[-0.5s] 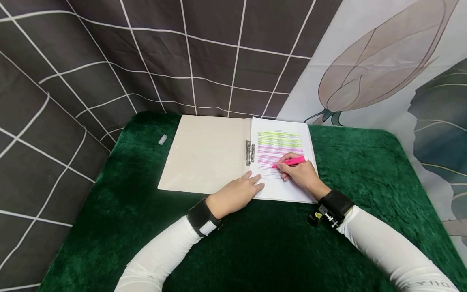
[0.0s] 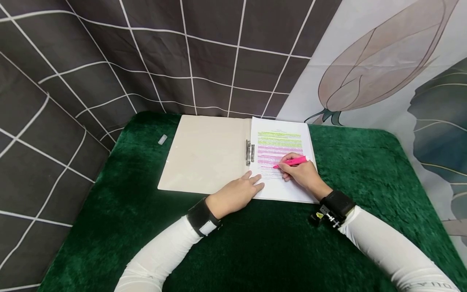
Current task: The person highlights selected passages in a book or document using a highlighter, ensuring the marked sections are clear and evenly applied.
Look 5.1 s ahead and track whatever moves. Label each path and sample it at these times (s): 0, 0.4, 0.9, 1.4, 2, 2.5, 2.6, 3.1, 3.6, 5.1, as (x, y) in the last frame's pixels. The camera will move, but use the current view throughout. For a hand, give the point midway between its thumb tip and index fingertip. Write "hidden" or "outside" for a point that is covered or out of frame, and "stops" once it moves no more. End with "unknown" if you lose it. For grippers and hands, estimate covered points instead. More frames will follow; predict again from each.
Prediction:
pink highlighter: (292, 162) (293, 163) (295, 163) (297, 163) (299, 163) (300, 162) (301, 163) (302, 164) (304, 164) (310, 164)
right hand: (283, 165) (284, 165) (286, 165) (288, 165) (290, 165) (291, 165) (292, 165) (293, 166) (295, 166) (301, 166)

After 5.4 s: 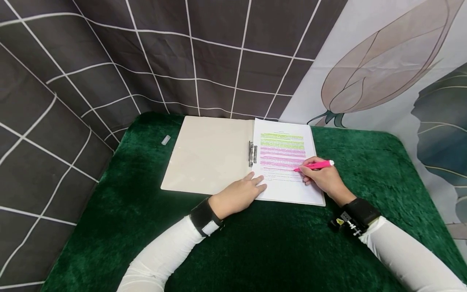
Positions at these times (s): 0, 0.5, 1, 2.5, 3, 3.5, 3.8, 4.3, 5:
pink highlighter: (314, 165) (317, 166) (319, 167) (325, 168) (328, 169) (329, 169) (330, 169) (331, 161) (289, 162)
right hand: (305, 168) (307, 168) (309, 168) (314, 169) (317, 170) (318, 170) (320, 169) (319, 161) (280, 162)

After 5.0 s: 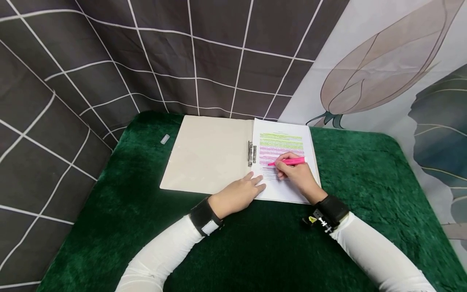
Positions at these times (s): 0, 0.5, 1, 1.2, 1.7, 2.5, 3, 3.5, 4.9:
pink highlighter: (288, 162) (280, 164) (278, 165) (277, 165) (278, 165) (279, 165) (280, 165) (282, 165) (286, 165)
right hand: (280, 162) (271, 165) (269, 166) (268, 167) (269, 167) (270, 167) (272, 167) (273, 167) (278, 167)

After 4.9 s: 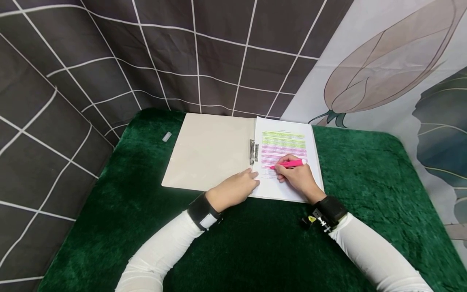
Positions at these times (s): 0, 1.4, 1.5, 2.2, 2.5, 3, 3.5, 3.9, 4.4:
pink highlighter: (288, 164) (294, 165) (294, 165) (297, 165) (298, 165) (301, 166) (303, 166) stops
right hand: (280, 166) (285, 166) (285, 167) (288, 167) (290, 167) (292, 167) (293, 167) stops

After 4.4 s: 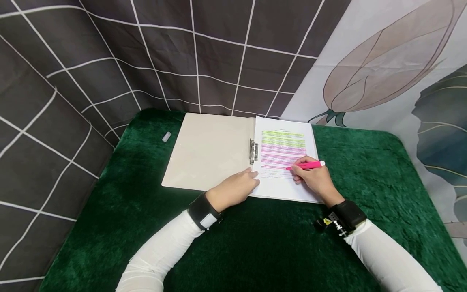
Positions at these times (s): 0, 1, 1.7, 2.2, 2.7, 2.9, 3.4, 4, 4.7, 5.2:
pink highlighter: (306, 165) (311, 167) (315, 167) (317, 167) (319, 168) (320, 168) (324, 168) (326, 168) (330, 169) (330, 169)
right hand: (296, 167) (302, 168) (304, 169) (307, 169) (309, 169) (310, 169) (313, 169) (316, 169) stops

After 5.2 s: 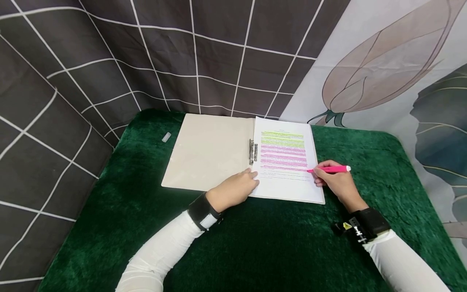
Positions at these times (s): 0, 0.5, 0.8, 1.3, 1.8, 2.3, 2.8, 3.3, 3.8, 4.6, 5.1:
pink highlighter: (329, 170) (324, 166) (306, 162) (283, 163) (279, 163) (278, 163) (279, 163) (280, 163) (282, 164) (285, 164) (288, 164)
right hand: (319, 170) (313, 166) (296, 164) (275, 165) (270, 165) (269, 166) (271, 166) (272, 166) (274, 166) (277, 166) (279, 166)

